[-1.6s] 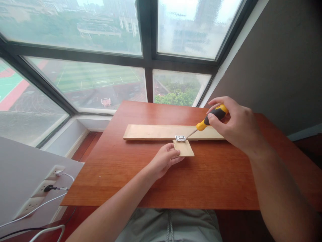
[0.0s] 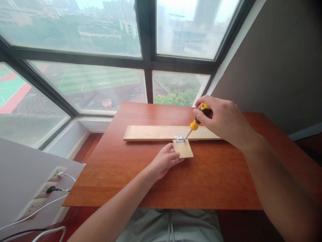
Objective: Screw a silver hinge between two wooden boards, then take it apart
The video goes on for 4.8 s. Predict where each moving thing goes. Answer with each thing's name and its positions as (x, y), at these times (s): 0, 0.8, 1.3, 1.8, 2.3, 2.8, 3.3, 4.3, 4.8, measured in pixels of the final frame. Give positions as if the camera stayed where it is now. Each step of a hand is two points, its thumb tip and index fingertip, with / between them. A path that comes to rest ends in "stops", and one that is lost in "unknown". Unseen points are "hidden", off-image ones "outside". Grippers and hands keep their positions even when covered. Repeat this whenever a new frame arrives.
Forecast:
right hand: (198, 112)/(197, 108) (199, 117)/(196, 110) (201, 120)/(194, 107) (198, 118)/(196, 108) (198, 115)/(199, 111) (200, 118)/(196, 109) (205, 123)/(196, 107) (202, 121)/(194, 107) (197, 118)/(196, 106)

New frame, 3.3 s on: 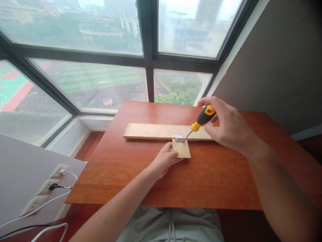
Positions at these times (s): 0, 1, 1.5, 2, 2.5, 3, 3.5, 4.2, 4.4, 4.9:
right hand: (207, 122)/(198, 106) (203, 120)/(196, 106) (199, 117)/(198, 105) (196, 115)/(197, 108) (197, 116)/(198, 110) (196, 115)/(197, 107) (196, 115)/(198, 103) (194, 113)/(197, 106) (200, 111)/(196, 105) (197, 112)/(198, 106)

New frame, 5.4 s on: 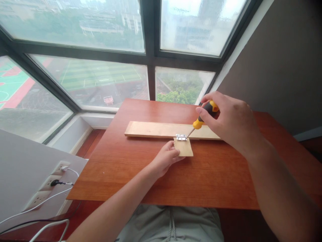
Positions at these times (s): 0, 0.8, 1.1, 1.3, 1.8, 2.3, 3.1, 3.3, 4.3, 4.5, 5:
right hand: (201, 110)/(202, 105) (204, 112)/(202, 99) (200, 110)/(200, 103) (205, 110)/(199, 101) (204, 109)/(200, 99) (204, 110)/(199, 100) (205, 109)/(199, 101) (200, 108)/(199, 101) (206, 107)/(200, 103) (206, 111)/(200, 101) (208, 111)/(200, 100)

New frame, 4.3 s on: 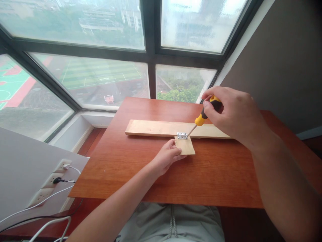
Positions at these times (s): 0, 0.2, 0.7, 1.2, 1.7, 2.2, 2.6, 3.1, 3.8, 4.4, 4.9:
right hand: (208, 105)/(202, 101) (208, 109)/(202, 99) (210, 109)/(202, 98) (207, 108)/(203, 98) (208, 107)/(206, 95) (211, 110)/(204, 97) (209, 106)/(202, 97) (204, 105)/(209, 95) (209, 110)/(206, 96) (207, 109)/(204, 97) (213, 107)/(209, 94)

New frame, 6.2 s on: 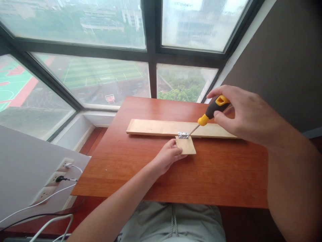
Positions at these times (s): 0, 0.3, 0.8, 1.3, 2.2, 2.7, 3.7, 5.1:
small silver screw: (189, 136) (189, 135) (188, 136) (188, 136) (188, 135) (188, 135) (209, 151) (207, 153)
right hand: (213, 113)/(207, 100) (211, 100)/(211, 97) (213, 101)/(214, 91) (210, 104)/(209, 92) (191, 122)/(191, 126) (189, 134)/(192, 139) (213, 147)/(209, 151) (193, 136)/(196, 139)

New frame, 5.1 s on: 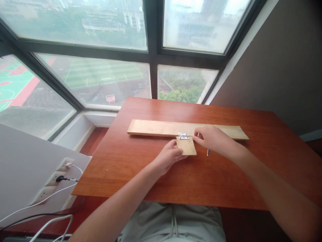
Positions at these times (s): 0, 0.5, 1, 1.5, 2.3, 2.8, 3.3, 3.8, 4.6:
right hand: (193, 137)/(196, 140) (179, 135)/(185, 138) (181, 138)/(182, 139) (182, 141)/(182, 139) (183, 139)/(181, 141) (177, 135)/(184, 138) (185, 137)/(185, 139) stops

